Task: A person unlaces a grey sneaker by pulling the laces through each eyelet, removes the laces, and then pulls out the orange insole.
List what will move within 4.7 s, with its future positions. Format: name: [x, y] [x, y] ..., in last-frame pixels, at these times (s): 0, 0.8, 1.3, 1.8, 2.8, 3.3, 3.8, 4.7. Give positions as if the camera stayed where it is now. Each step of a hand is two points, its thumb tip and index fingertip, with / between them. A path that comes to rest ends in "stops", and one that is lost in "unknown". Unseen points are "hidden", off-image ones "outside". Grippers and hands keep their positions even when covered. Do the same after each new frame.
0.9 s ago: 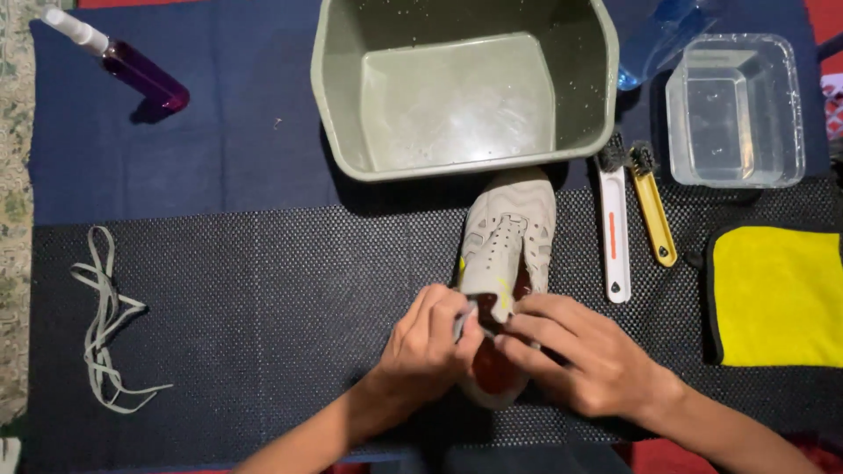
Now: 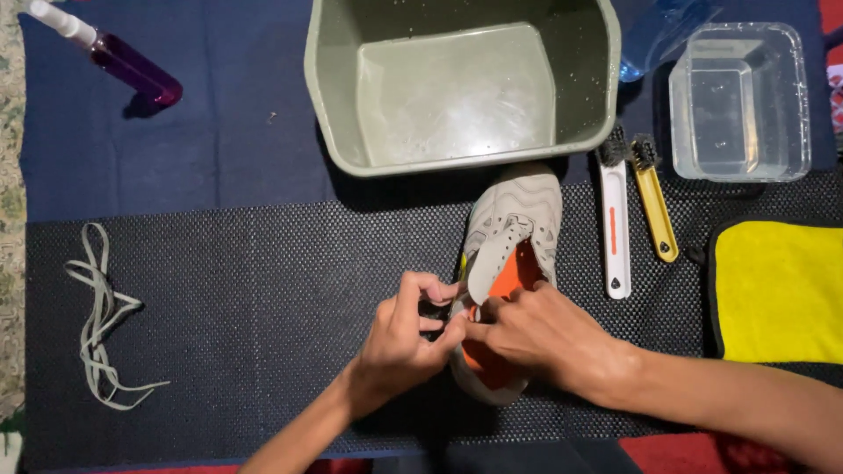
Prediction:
grey sneaker: [507, 276] [503, 279] [500, 276] [491, 272] [483, 293] [481, 290] [486, 293] [478, 303]
orange insole: [498, 345] [490, 347] [479, 349] [483, 300] [506, 365] [489, 346] [500, 378] hidden
left hand: [465, 319]/[446, 296] [461, 317]/[447, 310] [469, 324]/[492, 338] [458, 292]/[476, 291] [472, 372]/[479, 373] [460, 366]/[465, 373] [465, 421]/[462, 364] unknown
right hand: [501, 328]/[474, 318] [493, 341]/[486, 325] [512, 322]/[503, 310] [513, 284]/[509, 278] [491, 282]/[452, 252] [505, 255]/[478, 215] [504, 251]/[483, 222] [496, 261]/[485, 232]

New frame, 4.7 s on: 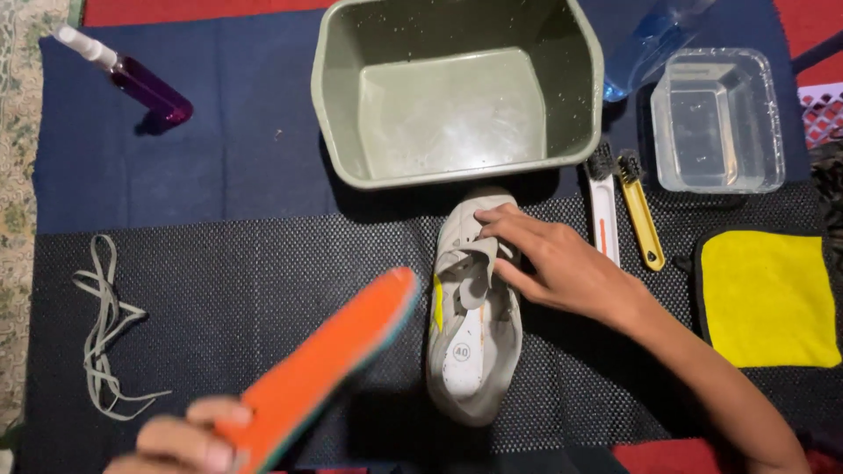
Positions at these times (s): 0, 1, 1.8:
orange insole: hidden [179, 333] [174, 307]
right hand: [492, 268]/[481, 241] [488, 270]/[474, 240] [484, 324]/[462, 232]

